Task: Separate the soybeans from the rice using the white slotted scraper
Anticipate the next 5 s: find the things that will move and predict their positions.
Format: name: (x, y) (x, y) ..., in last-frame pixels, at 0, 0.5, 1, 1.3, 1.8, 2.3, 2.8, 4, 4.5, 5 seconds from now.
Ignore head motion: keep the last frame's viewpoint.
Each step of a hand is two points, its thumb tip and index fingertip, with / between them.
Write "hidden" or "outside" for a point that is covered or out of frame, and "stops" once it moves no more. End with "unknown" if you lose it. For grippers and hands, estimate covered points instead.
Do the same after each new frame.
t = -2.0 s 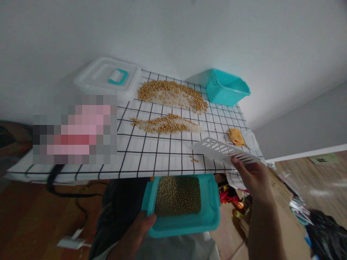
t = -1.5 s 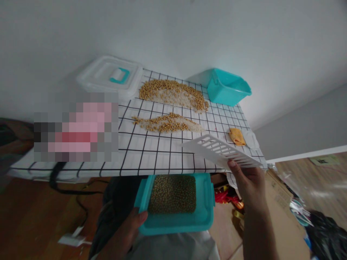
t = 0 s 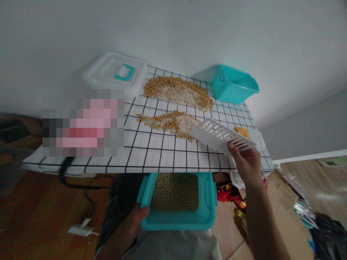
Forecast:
white slotted scraper: (222, 137) (219, 145) (223, 147) (222, 150) (217, 162) (212, 146) (217, 144) (222, 140) (215, 146) (211, 146)
left hand: (150, 203)/(156, 199) (150, 204)/(154, 206) (150, 203)/(154, 204) (150, 204)/(153, 206) (149, 203)/(152, 206) (149, 203)/(152, 206) (144, 201)/(149, 202) (146, 201)/(147, 204) (147, 202)/(144, 208) (146, 202)/(148, 204)
right hand: (229, 145)/(228, 140) (227, 154)/(225, 150) (229, 156)/(228, 152) (229, 159)/(227, 155) (224, 173)/(222, 165) (220, 158)/(218, 153) (225, 156)/(222, 152) (230, 149)/(230, 144) (223, 155)/(222, 150) (218, 153)/(217, 148)

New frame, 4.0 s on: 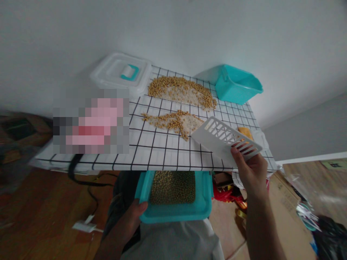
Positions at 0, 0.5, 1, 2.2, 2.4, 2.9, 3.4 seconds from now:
white slotted scraper: (226, 139) (218, 145) (214, 145) (217, 141) (216, 131) (210, 139) (210, 141)
right hand: (233, 149)/(234, 144) (227, 155)/(225, 150) (222, 153)/(221, 148) (224, 153)/(222, 148) (224, 140)/(222, 137) (217, 147)/(214, 143) (217, 148)/(214, 144)

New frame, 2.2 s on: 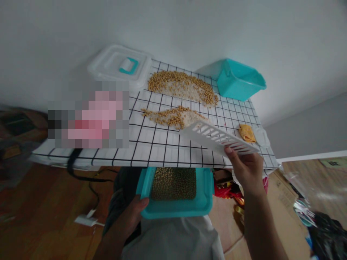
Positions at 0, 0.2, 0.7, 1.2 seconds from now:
white slotted scraper: (219, 138) (218, 128) (211, 136) (211, 138)
left hand: (150, 195)/(150, 202) (150, 194)/(152, 197) (150, 194)/(151, 199) (149, 194)/(152, 194)
right hand: (226, 150)/(223, 145) (226, 136)/(224, 133) (219, 144)/(215, 139) (218, 145)/(215, 140)

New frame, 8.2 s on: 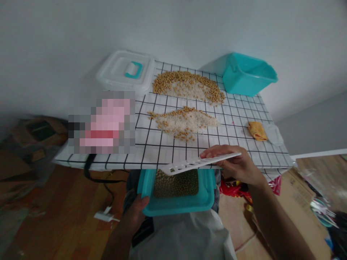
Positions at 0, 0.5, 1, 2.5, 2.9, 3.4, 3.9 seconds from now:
white slotted scraper: (201, 163) (225, 149) (212, 174) (214, 138) (214, 144) (214, 141) (216, 146)
teal container with soybeans: (177, 191) hidden hidden (185, 191) stops
right hand: (215, 162)/(208, 159) (230, 154)/(227, 150) (225, 179)/(220, 171) (223, 146)/(219, 141) (223, 151)/(220, 147) (223, 150)/(219, 145) (223, 154)/(220, 150)

